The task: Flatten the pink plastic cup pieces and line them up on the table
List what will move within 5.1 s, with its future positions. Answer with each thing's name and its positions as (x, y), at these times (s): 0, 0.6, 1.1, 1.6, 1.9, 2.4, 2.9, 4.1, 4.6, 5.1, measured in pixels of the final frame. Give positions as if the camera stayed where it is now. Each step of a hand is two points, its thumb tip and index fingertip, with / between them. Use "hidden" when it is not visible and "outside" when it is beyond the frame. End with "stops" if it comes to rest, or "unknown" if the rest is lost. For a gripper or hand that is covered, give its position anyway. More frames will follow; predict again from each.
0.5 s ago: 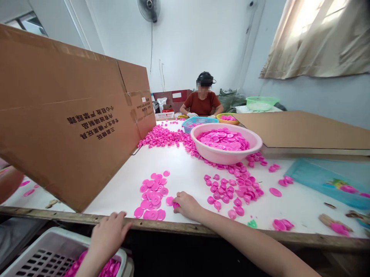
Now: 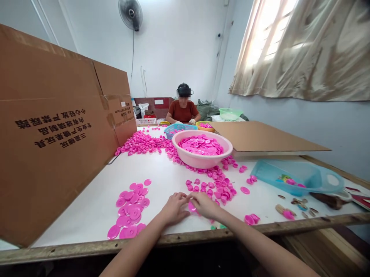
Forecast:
pink plastic disc: (192, 206) (177, 196) (178, 196) (178, 198) (179, 199) (172, 204) hidden hidden hidden hidden
pink plastic disc: (158, 215) (166, 217) (166, 217) (166, 217) (166, 217) (166, 217) (166, 217) (186, 213) (175, 196) (175, 201)
left hand: (189, 211)/(192, 202) (180, 201)/(177, 191) (181, 202)/(177, 190) (181, 202)/(177, 189) (181, 202)/(178, 189) (168, 188)/(167, 183) (170, 187)/(171, 186) (182, 197)/(184, 192) (180, 200)/(174, 185) (174, 180)/(173, 176)
right hand: (192, 199)/(187, 200) (176, 195)/(178, 194) (176, 194)/(179, 193) (176, 198)/(179, 196) (176, 198)/(179, 196) (172, 204)/(172, 201) (174, 204)/(174, 200) (185, 214)/(183, 211) (175, 193)/(174, 191) (173, 197)/(175, 195)

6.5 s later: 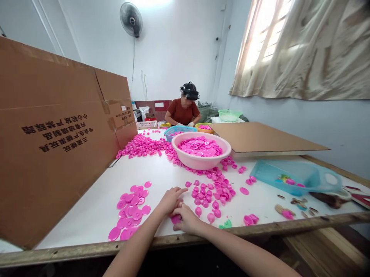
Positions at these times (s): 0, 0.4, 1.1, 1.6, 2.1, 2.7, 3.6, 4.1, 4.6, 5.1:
pink plastic disc: (176, 219) (180, 218) (181, 195) (182, 195) (179, 198) (177, 206) hidden hidden hidden hidden
pink plastic disc: hidden hidden hidden hidden hidden hidden (148, 210) (192, 225) (180, 195) (177, 201)
left hand: (181, 198)/(186, 190) (188, 203)/(190, 194) (184, 200)/(181, 188) (184, 201)/(181, 187) (182, 204)/(180, 186) (174, 188)/(175, 184) (105, 230)/(101, 225) (195, 209)/(200, 203) (181, 197)/(176, 182) (177, 207)/(177, 187)
right hand: (172, 231)/(171, 218) (176, 219)/(176, 222) (180, 192)/(180, 192) (180, 195)/(182, 193) (178, 195)/(180, 195) (176, 205)/(179, 203) (159, 217)/(148, 207) (194, 223)/(189, 221) (179, 192)/(180, 191) (176, 200)/(177, 199)

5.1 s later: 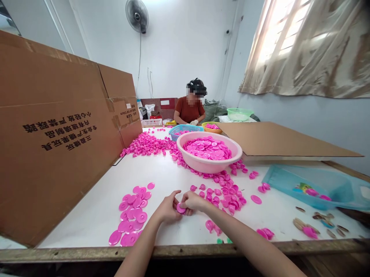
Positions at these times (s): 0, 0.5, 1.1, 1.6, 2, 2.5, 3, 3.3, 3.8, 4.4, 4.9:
pink plastic disc: (181, 208) (181, 210) (178, 215) (178, 214) hidden hidden hidden hidden hidden hidden hidden
pink plastic disc: hidden hidden hidden hidden (141, 218) (177, 230) (188, 201) (179, 200) (177, 210) (178, 217) (172, 207)
small pink plastic cup piece: (193, 188) (193, 188) (193, 188) (193, 188) (193, 188) (193, 188) (176, 201) hidden hidden hidden hidden
left hand: (181, 215)/(181, 192) (177, 212)/(180, 196) (176, 195)/(176, 189) (176, 192)/(177, 192) (107, 246)/(102, 261) (182, 198)/(185, 185) (178, 205)/(177, 193) (180, 206)/(177, 192) (173, 192)/(171, 188) (174, 198)/(178, 191) (168, 192)/(171, 203)
right hand: (180, 207)/(181, 205) (181, 209)/(183, 206) (179, 213)/(180, 212) (175, 212)/(181, 212) (145, 225)/(139, 219) (175, 237)/(175, 228) (187, 197)/(185, 198) (177, 199)/(178, 199) (175, 205)/(178, 205) (176, 215)/(179, 212) (173, 209)/(175, 206)

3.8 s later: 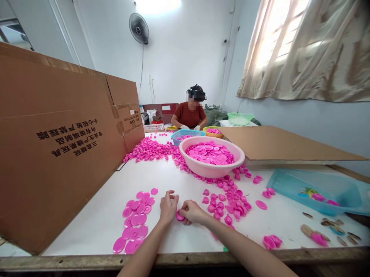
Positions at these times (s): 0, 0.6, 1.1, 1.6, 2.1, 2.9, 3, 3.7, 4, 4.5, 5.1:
pink plastic disc: (180, 215) (182, 223) (176, 212) (142, 257) hidden hidden hidden hidden hidden hidden hidden
pink plastic disc: hidden hidden hidden hidden (155, 216) (178, 227) (184, 215) (184, 214) (180, 220) (181, 221) hidden
left hand: (177, 197)/(175, 193) (178, 203)/(181, 196) (172, 197)/(175, 208) (136, 242)/(138, 259) outside/(89, 273) (182, 204)/(184, 200) (180, 209)/(182, 200) (182, 207)/(182, 198) (177, 201)/(178, 199) (177, 201)/(180, 196) unknown
right hand: (179, 210)/(181, 211) (180, 221)/(183, 217) (177, 214)/(179, 211) (141, 270)/(140, 262) (160, 220)/(152, 210) (181, 221)/(176, 223) (187, 208)/(182, 208) (182, 207)/(183, 208) (179, 215)/(180, 216) (180, 219)/(185, 218) (154, 208)/(148, 193)

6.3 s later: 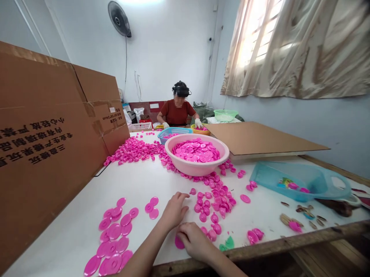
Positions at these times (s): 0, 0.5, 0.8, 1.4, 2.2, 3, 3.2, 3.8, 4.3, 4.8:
pink plastic disc: (180, 241) (180, 237) (182, 235) (188, 212) (170, 217) (168, 226) hidden hidden hidden hidden
pink plastic disc: (154, 214) (154, 214) (154, 214) (154, 214) (154, 214) (154, 214) (154, 214) (154, 214) (154, 222) (195, 236)
small pink plastic cup piece: (193, 192) (179, 206) (186, 204) hidden hidden hidden hidden hidden hidden hidden
left hand: (186, 207)/(189, 198) (179, 215)/(183, 208) (182, 217)/(186, 215) (180, 214)/(184, 209) (172, 224)/(170, 203) (166, 200)/(167, 200) (164, 202)/(168, 199) (84, 272)/(89, 261) (141, 233)/(142, 220) (200, 212)/(203, 206)
right hand: (181, 235)/(179, 242) (180, 227)/(174, 233) (181, 224)/(179, 230) (189, 209)/(188, 205) (170, 216)/(171, 212) (168, 223)/(166, 220) (168, 223)/(164, 222) (135, 243)/(129, 224) (157, 222)/(154, 225) (199, 240)/(194, 238)

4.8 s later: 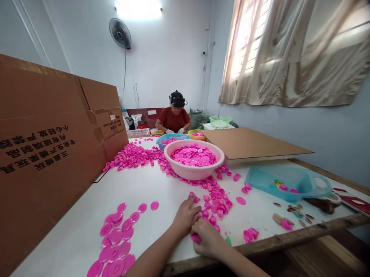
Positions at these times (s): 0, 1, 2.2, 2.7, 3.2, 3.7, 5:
pink plastic disc: (154, 205) (154, 205) (154, 205) (154, 205) (171, 223) (197, 232) (173, 216)
pink plastic disc: (195, 237) (172, 217) (171, 222) (157, 240) hidden hidden hidden
left hand: (199, 214)/(202, 208) (178, 226)/(172, 202) (169, 203)/(170, 199) (156, 215)/(161, 216) unknown
right hand: (199, 240)/(194, 239) (178, 216)/(173, 214) (177, 222)/(175, 222) (156, 233)/(154, 238) (174, 226)/(170, 225) (198, 232)/(192, 226) (171, 215)/(172, 212)

